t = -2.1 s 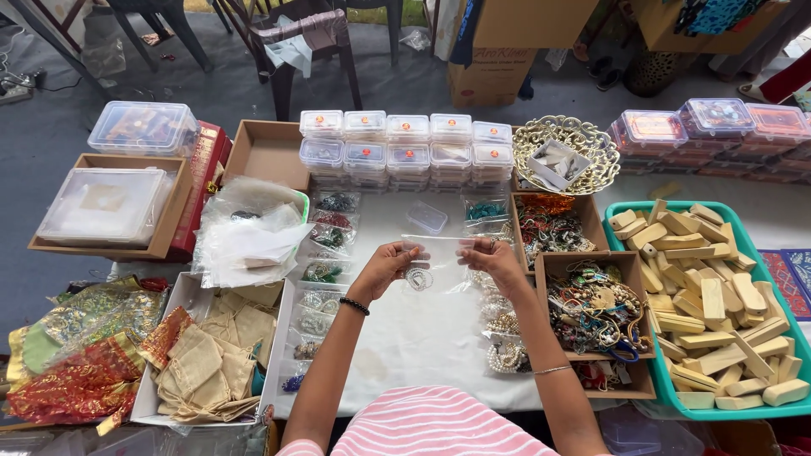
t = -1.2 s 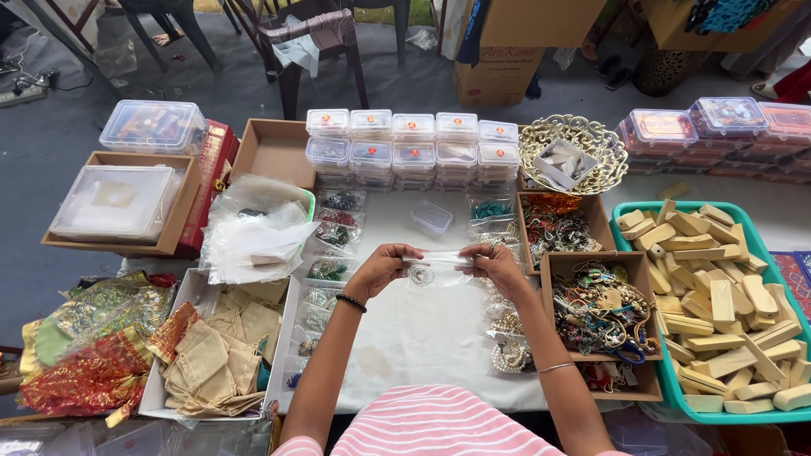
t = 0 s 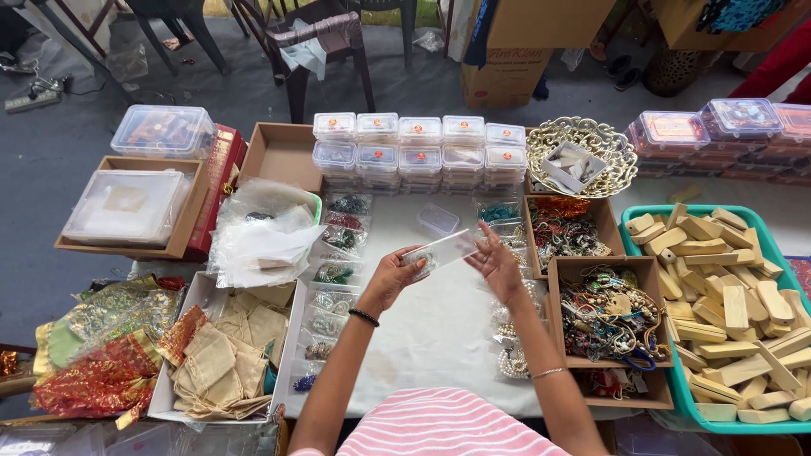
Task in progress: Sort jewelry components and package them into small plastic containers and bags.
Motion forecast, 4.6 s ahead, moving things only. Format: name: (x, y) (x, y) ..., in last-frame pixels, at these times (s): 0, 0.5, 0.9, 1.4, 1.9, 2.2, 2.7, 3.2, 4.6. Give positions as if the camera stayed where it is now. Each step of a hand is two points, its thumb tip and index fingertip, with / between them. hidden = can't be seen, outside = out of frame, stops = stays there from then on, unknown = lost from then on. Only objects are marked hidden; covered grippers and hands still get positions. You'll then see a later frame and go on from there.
small clear bag with silver jewelry: (440, 252) (443, 262) (442, 278) (441, 287) (444, 291) (443, 293) (445, 287) (433, 312) (456, 309)
left hand: (424, 265)/(428, 252) (435, 271)/(436, 260) (442, 285)/(448, 282) (443, 294)/(452, 287) (446, 297)/(450, 295) (445, 298)/(455, 295) (444, 296)/(456, 289) (438, 317)/(442, 304) (424, 238)/(440, 217)
right hand: (484, 242)/(474, 227) (445, 255)/(437, 246) (433, 276)/(424, 259) (440, 285)/(429, 263) (455, 295)/(429, 268) (450, 294)/(445, 287) (449, 284)/(451, 278) (445, 306)/(443, 289) (458, 310)/(460, 305)

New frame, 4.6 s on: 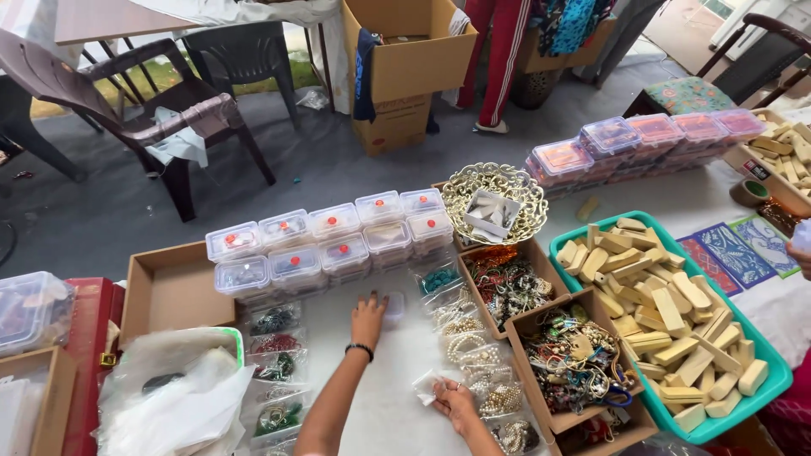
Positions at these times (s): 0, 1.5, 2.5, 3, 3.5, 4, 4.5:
small clear bag with silver jewelry: (433, 386) (428, 380) (425, 377) (427, 377) (428, 376) (436, 374) (401, 399)
small clear plastic container with lid: (387, 305) (378, 385) (375, 383) (364, 387) (386, 394) (401, 408) (394, 408)
left hand: (376, 323)/(387, 296) (379, 402)/(378, 374) (390, 388)/(379, 374) (383, 398)/(378, 382) (403, 416)/(388, 374) (389, 381)/(381, 385) (371, 386)/(383, 382)
right hand: (436, 387)/(435, 379) (434, 379)/(435, 369) (434, 376)/(434, 368) (434, 375)/(433, 368) (436, 375)/(437, 365) (435, 373)/(437, 366) (408, 408)/(393, 394)

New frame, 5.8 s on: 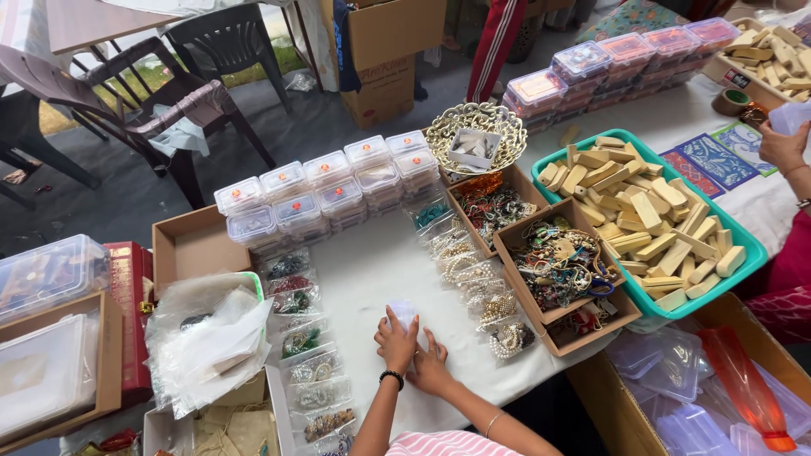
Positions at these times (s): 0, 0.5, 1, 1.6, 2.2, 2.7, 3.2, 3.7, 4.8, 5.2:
small clear plastic container with lid: (403, 320) (407, 325) (409, 330) (394, 332) (391, 333) (389, 332) (390, 332) (387, 260) (404, 145) (401, 143)
left hand: (418, 319)/(387, 307) (421, 333)/(396, 307) (421, 341)/(401, 308) (400, 349)/(386, 316) (391, 358)/(384, 322) (388, 355)/(382, 320) (387, 354)/(381, 321) (381, 281)/(377, 246) (406, 169)/(397, 138) (400, 168)/(391, 139)
right hand: (407, 374)/(406, 342) (417, 380)/(412, 362) (422, 382)/(410, 371) (414, 344)/(401, 333) (410, 339)/(401, 336) (409, 338)/(398, 335) (405, 338)/(399, 333) (426, 336)/(422, 310) (424, 345)/(422, 327) (421, 350)/(421, 324)

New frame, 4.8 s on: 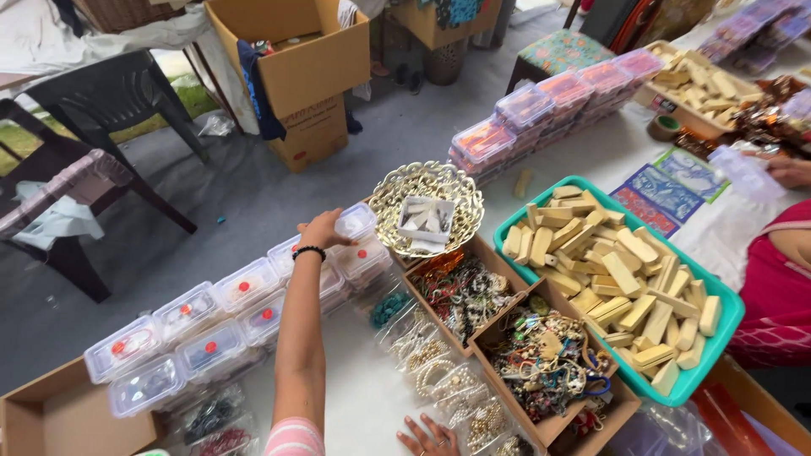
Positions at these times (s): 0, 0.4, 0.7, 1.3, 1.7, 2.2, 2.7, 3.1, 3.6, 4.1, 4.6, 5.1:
black cord necklace with silver pendant: hidden hidden hidden hidden hidden (473, 264) (491, 255) (509, 247) (533, 337) (400, 428) outside (380, 429)
left hand: (357, 248)/(341, 211) (349, 251)/(335, 215) (365, 244)/(360, 218) (465, 309)/(473, 297) (467, 300)/(473, 286) (499, 271)/(484, 243) (494, 248)/(507, 247) (523, 218)/(529, 201) (509, 321)/(531, 273) (393, 380)/(414, 373) (410, 451)/(410, 415) (378, 402)/(393, 401)
right hand: (406, 453)/(400, 430) outside/(399, 432) outside/(401, 433) outside/(401, 441) outside/(398, 439) outside/(396, 439) outside/(395, 431) outside/(393, 435) outside/(398, 434) (405, 418)/(391, 407) (400, 439)/(392, 431) (403, 381)/(401, 375)

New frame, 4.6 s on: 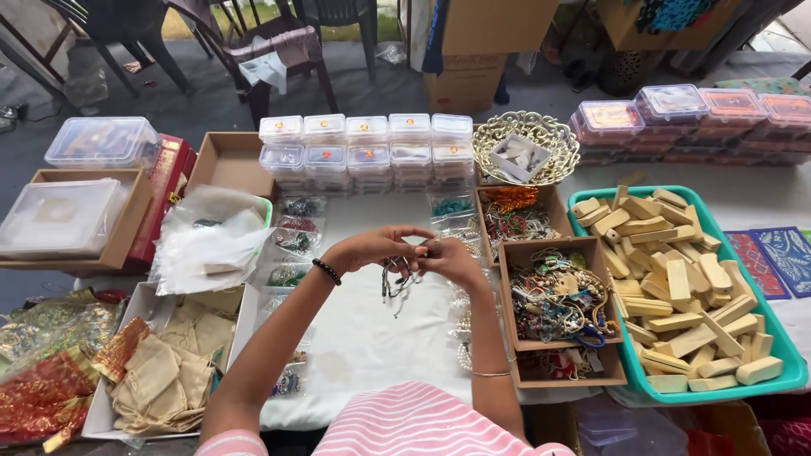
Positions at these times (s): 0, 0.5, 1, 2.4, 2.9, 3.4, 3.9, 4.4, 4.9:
black cord necklace with silver pendant: (399, 276) (405, 244) (411, 238) (391, 277) (409, 274) (399, 246) (396, 274) (390, 289) (396, 285)
left hand: (419, 248)/(431, 240) (414, 222)/(424, 236) (399, 219)/(411, 228) (364, 280)/(364, 276) (378, 237)/(384, 236) (390, 213)/(393, 206) (403, 304)/(410, 318) (390, 316)/(395, 321) (352, 313)/(356, 319)
right hand: (415, 263)/(412, 259) (439, 222)/(439, 221) (462, 219)/(455, 220) (524, 212)/(535, 203) (427, 267)/(423, 262) (423, 272)/(420, 271) (418, 305)/(416, 309) (412, 284)/(396, 292) (439, 233)/(433, 237)

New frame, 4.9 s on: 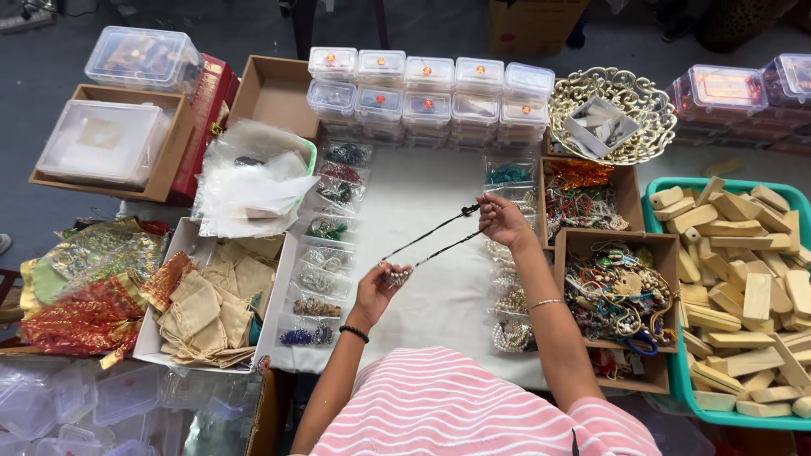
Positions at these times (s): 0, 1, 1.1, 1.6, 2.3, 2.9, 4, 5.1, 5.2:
black cord necklace with silver pendant: (433, 243) (440, 230) (441, 231) (451, 223) (459, 218) (459, 218) (449, 220) stops
empty clear plastic bag: hidden hidden hidden hidden (292, 181) (255, 143) (375, 237) (386, 238) (385, 239)
left hand: (385, 265)/(388, 271) (394, 231)/(400, 233) (402, 240)/(404, 241) (372, 251)/(373, 247) (289, 186)/(287, 189) (251, 159)/(244, 168) (421, 266)/(405, 251) (424, 265)/(410, 255) (415, 260)/(409, 255)
right hand: (487, 193)/(480, 197) (491, 201)/(484, 208) (482, 195)/(477, 204) (473, 187)/(478, 195) (447, 272)/(444, 267) (448, 282)/(443, 277) (438, 254)/(446, 254) stops

